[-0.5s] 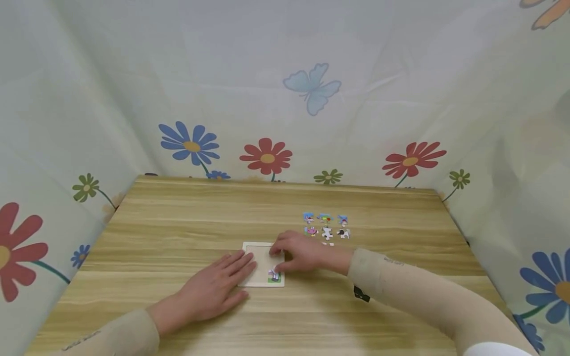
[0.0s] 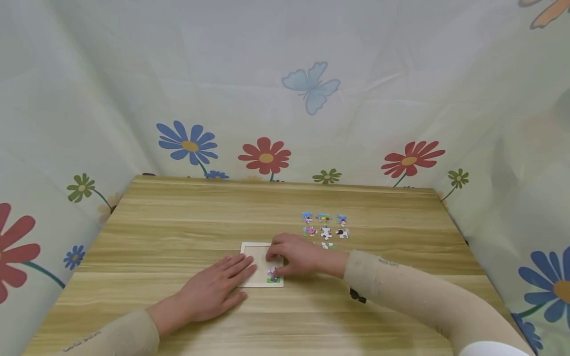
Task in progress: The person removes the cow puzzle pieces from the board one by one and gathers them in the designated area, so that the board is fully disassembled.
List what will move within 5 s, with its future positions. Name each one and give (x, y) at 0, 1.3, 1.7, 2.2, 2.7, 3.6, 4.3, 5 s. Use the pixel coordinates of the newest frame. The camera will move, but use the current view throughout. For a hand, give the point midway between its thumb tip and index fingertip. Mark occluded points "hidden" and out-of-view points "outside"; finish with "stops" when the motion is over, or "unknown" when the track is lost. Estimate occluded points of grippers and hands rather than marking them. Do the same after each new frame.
green and white cow puzzle piece: (273, 276) (273, 274) (273, 274) (273, 275) (273, 273) (297, 260) (339, 250) (346, 249)
right hand: (265, 266) (264, 272) (266, 272) (269, 271) (269, 270) (293, 254) (333, 243) (340, 242)

